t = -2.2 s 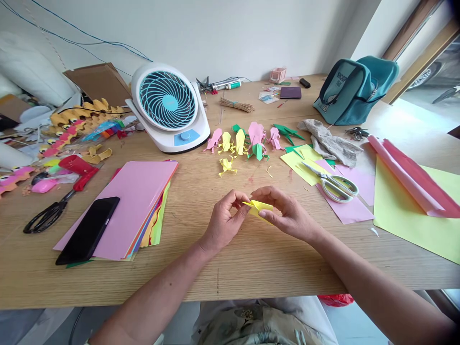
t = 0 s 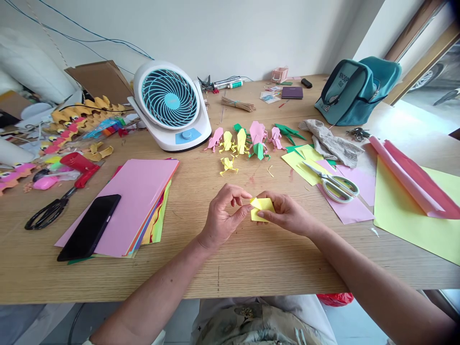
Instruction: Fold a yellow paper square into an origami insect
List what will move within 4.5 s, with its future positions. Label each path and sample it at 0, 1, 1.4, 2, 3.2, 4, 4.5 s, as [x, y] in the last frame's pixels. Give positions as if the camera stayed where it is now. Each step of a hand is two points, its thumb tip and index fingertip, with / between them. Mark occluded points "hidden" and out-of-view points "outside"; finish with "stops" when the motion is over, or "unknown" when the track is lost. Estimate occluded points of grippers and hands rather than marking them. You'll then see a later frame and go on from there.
left hand: [253, 205]/[252, 202] [257, 213]/[252, 211] [258, 217]/[252, 214] [255, 213]/[251, 213] [250, 205]/[248, 206] [245, 203]/[250, 203] [255, 217]/[255, 219]

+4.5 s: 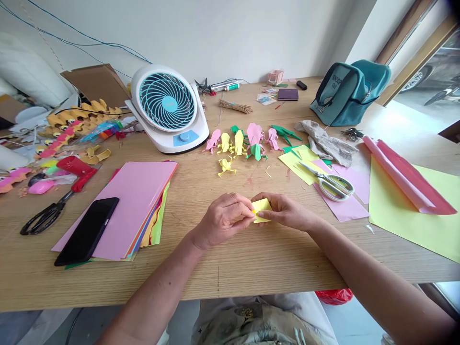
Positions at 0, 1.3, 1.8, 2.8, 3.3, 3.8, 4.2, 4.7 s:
folded yellow paper: [262, 208] [262, 208] [260, 209] [259, 209] [256, 208] [254, 207] stops
left hand: [254, 217]/[253, 219] [251, 217]/[251, 219] [252, 218]/[254, 218] [252, 212]/[250, 210] [247, 205]/[245, 209] [246, 204]/[245, 204] [245, 204]/[243, 207] [245, 203]/[241, 204]
right hand: [257, 216]/[251, 209] [260, 207]/[256, 211] [259, 208]/[257, 213] [256, 208]/[258, 214] [254, 205]/[252, 210] [253, 207]/[248, 206] [254, 208]/[247, 205] [251, 212]/[245, 203]

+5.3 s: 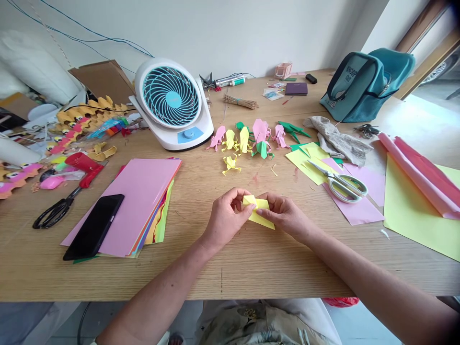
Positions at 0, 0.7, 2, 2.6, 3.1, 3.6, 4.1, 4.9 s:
left hand: [252, 205]/[250, 199] [255, 206]/[251, 203] [256, 213]/[260, 215] [259, 209]/[254, 211] [260, 208]/[251, 212] [262, 208]/[253, 211] [260, 207]/[254, 210] [263, 210]/[261, 211]
right hand: [255, 210]/[254, 209] [254, 209]/[251, 207] [257, 216]/[246, 211] [254, 216]/[254, 221] [254, 217]/[258, 222] [255, 216]/[259, 221] [255, 215]/[258, 219] [259, 215]/[255, 217]

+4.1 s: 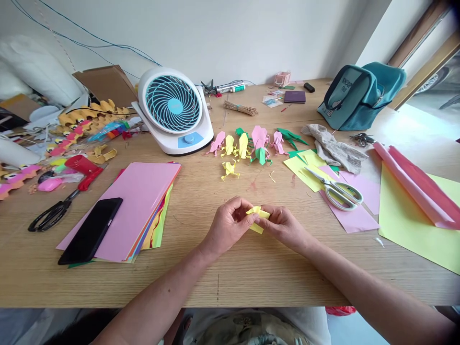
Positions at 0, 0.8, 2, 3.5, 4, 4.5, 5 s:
folded yellow paper: [257, 215] [261, 214] [260, 219] [255, 218] [258, 224] stops
left hand: [257, 213]/[252, 217] [260, 217]/[258, 218] [262, 217]/[256, 221] [260, 215]/[251, 220] [249, 205]/[248, 220] stops
right hand: [252, 222]/[255, 226] [256, 221]/[253, 224] [266, 221]/[257, 225] [258, 211]/[260, 209] [257, 212]/[258, 211] [258, 212]/[255, 208] [258, 213]/[253, 205]

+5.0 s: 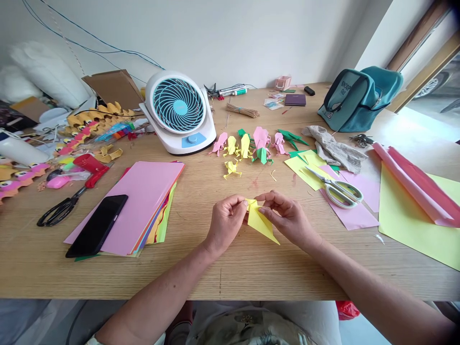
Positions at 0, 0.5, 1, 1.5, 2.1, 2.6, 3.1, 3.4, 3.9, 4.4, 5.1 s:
folded yellow paper: [259, 219] [261, 217] [261, 216] [261, 210] [260, 211] [259, 215] [259, 216] [261, 208] [260, 207] [260, 207] [261, 212]
left hand: [251, 201]/[252, 212] [260, 208]/[258, 209] [260, 206]/[256, 208] [258, 202]/[253, 214] [258, 208]/[257, 207] [257, 207]/[255, 213] [252, 201]/[252, 214] [261, 208]/[252, 212] [259, 206]/[255, 209] [257, 207]/[254, 209] [257, 204]/[247, 214]
right hand: [260, 208]/[255, 201] [261, 206]/[257, 198] [262, 206]/[258, 201] [259, 210]/[262, 211] [254, 214]/[258, 216] [255, 215]/[257, 217] [254, 215]/[258, 217] [257, 208]/[263, 212] [256, 208]/[257, 211] [255, 208]/[258, 212] [255, 210]/[261, 215]

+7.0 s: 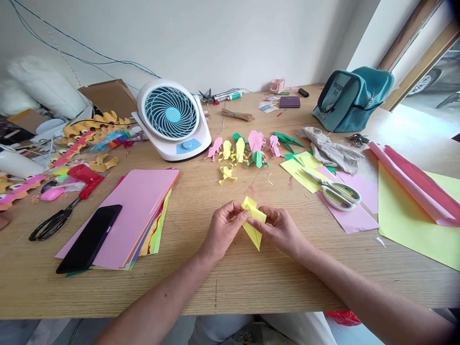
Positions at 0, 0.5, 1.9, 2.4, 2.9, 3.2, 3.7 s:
folded yellow paper: [253, 221] [249, 222] [249, 224] [249, 227] [248, 222] [251, 217] [252, 212]
left hand: [250, 211]/[245, 219] [248, 208]/[249, 208] [255, 214]/[249, 221] [251, 212]/[246, 223] [235, 196]/[248, 207] [250, 209]/[246, 217] [244, 202]/[245, 217]
right hand: [246, 221]/[260, 229] [257, 209]/[252, 215] [246, 236]/[254, 237] [242, 234]/[249, 237] [243, 225]/[253, 234] [251, 213]/[256, 228] [260, 204]/[258, 220]

